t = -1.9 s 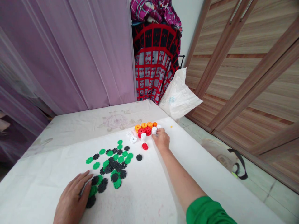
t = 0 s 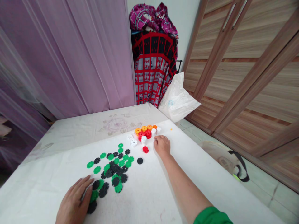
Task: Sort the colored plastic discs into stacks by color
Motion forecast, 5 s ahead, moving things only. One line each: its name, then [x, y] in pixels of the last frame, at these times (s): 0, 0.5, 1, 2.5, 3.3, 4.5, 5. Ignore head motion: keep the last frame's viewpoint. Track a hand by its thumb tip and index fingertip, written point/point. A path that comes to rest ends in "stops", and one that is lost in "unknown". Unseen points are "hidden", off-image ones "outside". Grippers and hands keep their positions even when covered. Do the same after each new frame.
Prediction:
right hand: [157, 141]/[154, 139] [156, 138]/[157, 131] [155, 138]/[156, 131] [160, 134]/[160, 126] [159, 134]/[159, 126] [162, 133]/[157, 125] [162, 132]/[160, 125]

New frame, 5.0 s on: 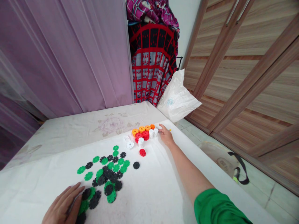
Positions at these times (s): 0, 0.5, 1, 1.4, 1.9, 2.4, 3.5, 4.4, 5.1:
stack of white discs: [141, 142] [141, 142] [141, 142] [141, 142] [141, 142] [141, 142] [141, 143] [150, 140] [158, 136]
left hand: [80, 200]/[84, 188] [82, 196]/[86, 186] stops
right hand: [161, 133]/[158, 125] [150, 151]/[151, 143] [141, 155]/[143, 147] [143, 152]/[143, 147] [144, 153]/[144, 148] [141, 157]/[142, 148] [143, 147]/[144, 140] [151, 145]/[153, 138] [158, 141]/[160, 135]

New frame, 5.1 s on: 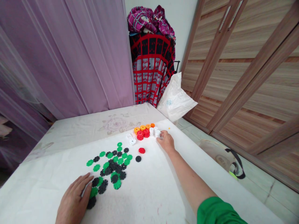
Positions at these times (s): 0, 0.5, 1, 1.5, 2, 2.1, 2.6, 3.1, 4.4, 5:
short stack of red discs: [142, 151] [142, 151] [142, 151] [142, 151] [142, 151] [142, 151] [142, 151] [142, 151] [143, 150] [150, 144]
right hand: [158, 138]/[160, 133] [156, 137]/[161, 133] [156, 134]/[160, 135] [156, 135]/[160, 135] [156, 135]/[160, 136] [156, 136]/[160, 136] [156, 136]/[160, 136] [158, 140]/[159, 137] [142, 153]/[142, 146] [150, 145]/[151, 141]

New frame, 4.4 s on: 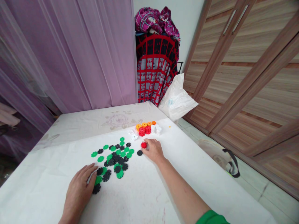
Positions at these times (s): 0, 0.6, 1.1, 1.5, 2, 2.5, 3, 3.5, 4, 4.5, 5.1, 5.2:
short stack of red discs: [144, 145] [151, 140] [153, 137] [153, 136] stops
right hand: [143, 148]/[143, 142] [151, 141]/[152, 137] [154, 140]/[156, 137] [156, 146]/[153, 144] [155, 143]/[153, 141] [152, 143]/[150, 143] [153, 142]/[152, 141] stops

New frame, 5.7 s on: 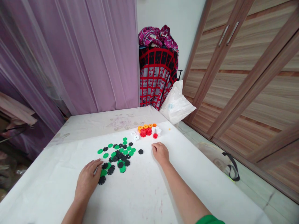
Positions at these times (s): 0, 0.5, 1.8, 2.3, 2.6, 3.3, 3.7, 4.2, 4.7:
right hand: [155, 147]/[152, 146] [139, 156]/[140, 147] [139, 154]/[140, 151] [145, 149]/[143, 148] [146, 150]/[143, 150] [146, 150]/[143, 151] [146, 149]/[144, 151] [146, 146]/[143, 145] [146, 147]/[142, 147]

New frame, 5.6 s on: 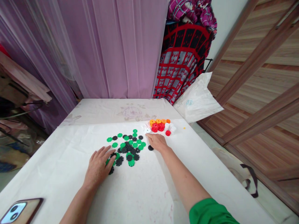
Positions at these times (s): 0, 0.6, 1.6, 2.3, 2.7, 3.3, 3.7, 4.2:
black plastic disc: [136, 157] [136, 157] [136, 157] [136, 157] [137, 157] [144, 156] [152, 147] [151, 147]
right hand: [150, 138]/[146, 137] [152, 136]/[148, 135] [152, 152]/[150, 142] [151, 149]/[148, 143] [137, 160]/[136, 157] [145, 158]/[145, 152] [153, 149]/[155, 142] [152, 149]/[153, 142]

